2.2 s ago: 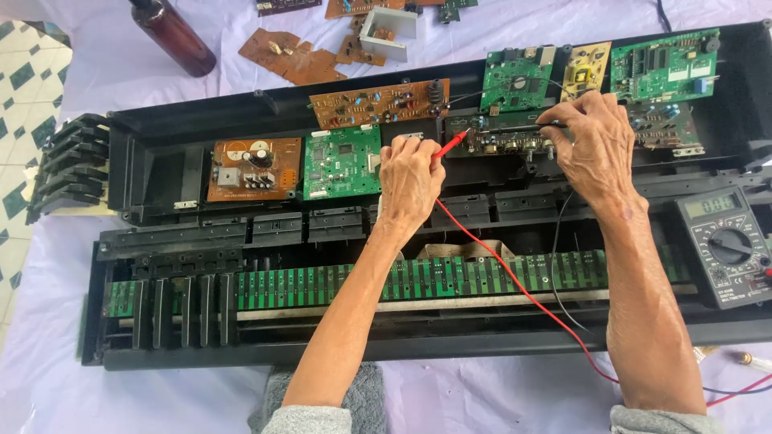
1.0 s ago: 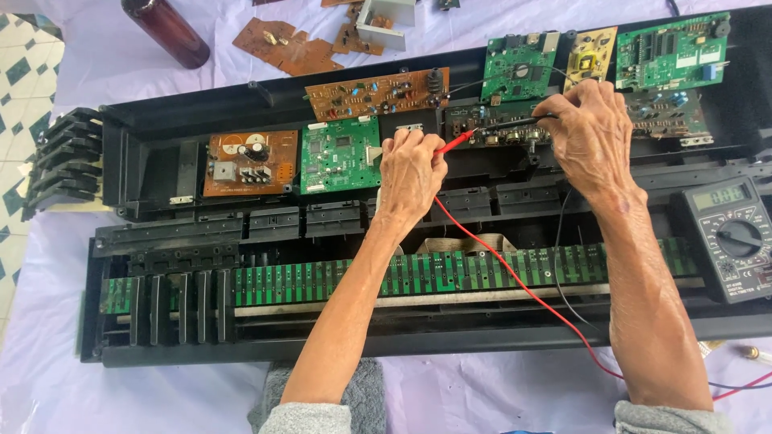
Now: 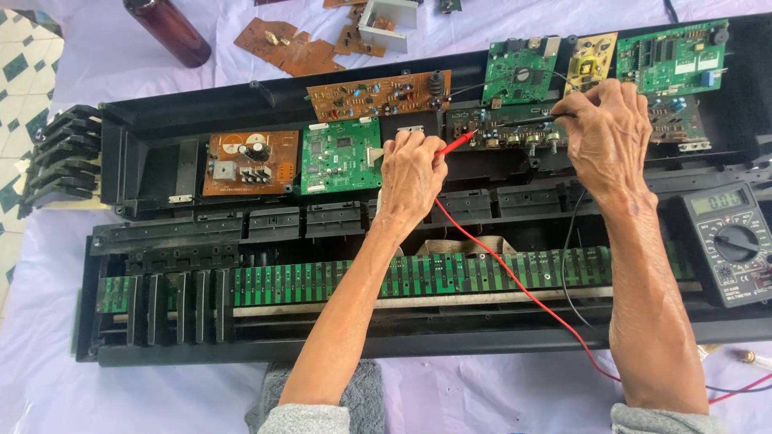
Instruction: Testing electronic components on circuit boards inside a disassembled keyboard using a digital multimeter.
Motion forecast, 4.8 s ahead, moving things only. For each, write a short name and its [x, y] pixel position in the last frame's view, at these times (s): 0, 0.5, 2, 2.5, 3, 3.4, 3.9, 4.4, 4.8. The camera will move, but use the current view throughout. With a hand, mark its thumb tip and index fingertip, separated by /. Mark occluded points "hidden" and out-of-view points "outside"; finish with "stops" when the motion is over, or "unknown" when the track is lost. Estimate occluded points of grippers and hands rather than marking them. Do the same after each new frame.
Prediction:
black multimeter probe: [539, 119] [533, 116] [517, 124] stops
right hand: [555, 118]/[563, 109] [548, 119]/[553, 106] [532, 126]/[534, 116] [535, 125]/[538, 116] [537, 122]/[541, 113] [533, 124]/[535, 114] stops

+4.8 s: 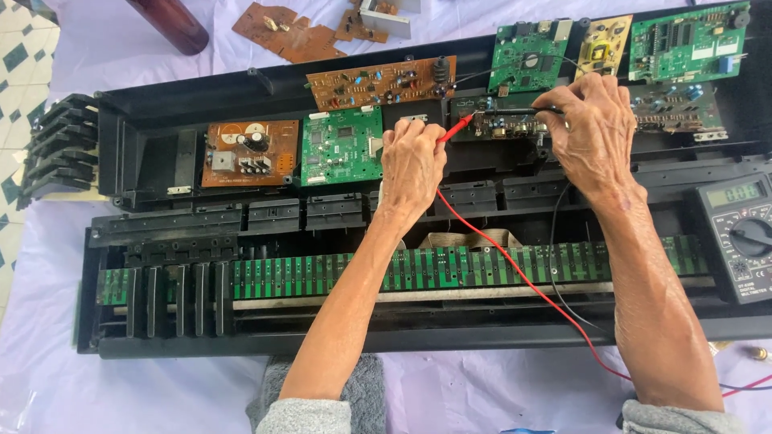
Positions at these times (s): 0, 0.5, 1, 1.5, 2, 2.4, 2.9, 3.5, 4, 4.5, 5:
black multimeter probe: [525, 111] [526, 110] [527, 110] [527, 111] [531, 110] [530, 111] [532, 112] [530, 110] [529, 112] [531, 110] [546, 108]
right hand: [539, 114]/[541, 102] [540, 114]/[544, 103] [540, 112]/[543, 102] [540, 113]/[543, 103] [544, 113]/[547, 102] [544, 113]/[545, 103] [544, 114]/[545, 102] [544, 111]/[546, 103] [542, 113]/[545, 104] [545, 111]/[548, 103] [565, 106]/[567, 96]

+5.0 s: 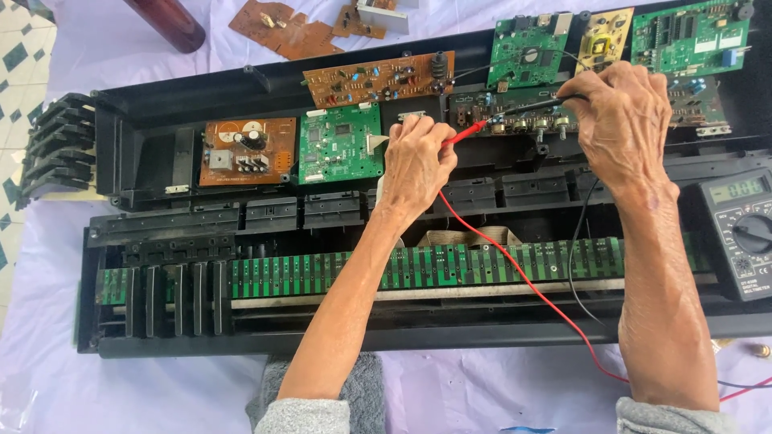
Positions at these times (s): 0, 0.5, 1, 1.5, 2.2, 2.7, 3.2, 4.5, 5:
red multimeter probe: [464, 134] [466, 134] [466, 134] [464, 134] [466, 131] [464, 134] [464, 134] [450, 126] [452, 127]
black multimeter probe: [545, 104] [543, 106] [543, 107] [544, 107] [547, 101] [542, 105] [547, 101] [528, 103] [528, 104]
right hand: [565, 102]/[566, 91] [562, 103]/[564, 94] [563, 102]/[563, 92] [563, 103]/[565, 94] [566, 100]/[569, 89] [561, 102]/[564, 93] [564, 101]/[570, 92] [541, 106]/[549, 94] [539, 107]/[546, 96]

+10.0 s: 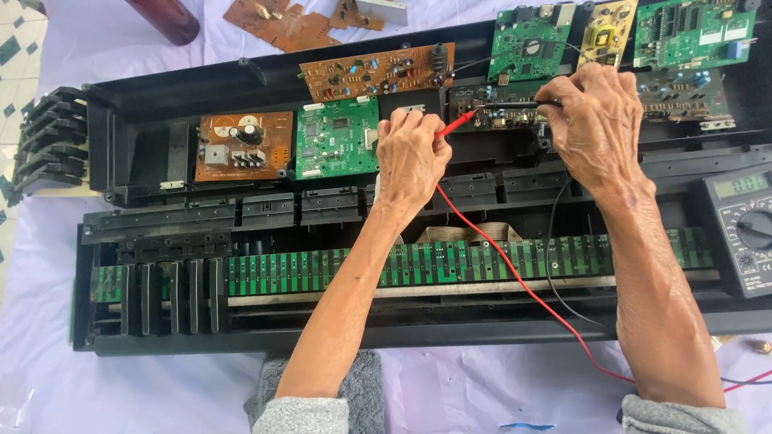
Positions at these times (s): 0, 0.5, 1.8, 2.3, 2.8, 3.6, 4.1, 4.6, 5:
red multimeter probe: [455, 123] [449, 122] [451, 111] [451, 113] [441, 99] [329, 99] [311, 123] [293, 146] [293, 151]
black multimeter probe: [526, 104] [529, 97] [552, 71] [499, 80] [451, 38] [421, 85] [433, 81] [375, 134] [365, 144]
left hand: [433, 140]/[437, 137] [431, 140]/[435, 134] [432, 127]/[436, 126] [436, 128]/[436, 125] [426, 119]/[428, 119] [320, 120]/[319, 115] [304, 143]/[303, 136] [285, 157]/[285, 155] [283, 161]/[285, 158]
right hand: [541, 105]/[546, 96] [541, 100]/[547, 91] [575, 69]/[577, 69] [507, 94]/[521, 77] [447, 38]/[452, 43] [435, 91]/[434, 80] [455, 86]/[452, 80] [390, 134]/[387, 124] [381, 143]/[377, 135]

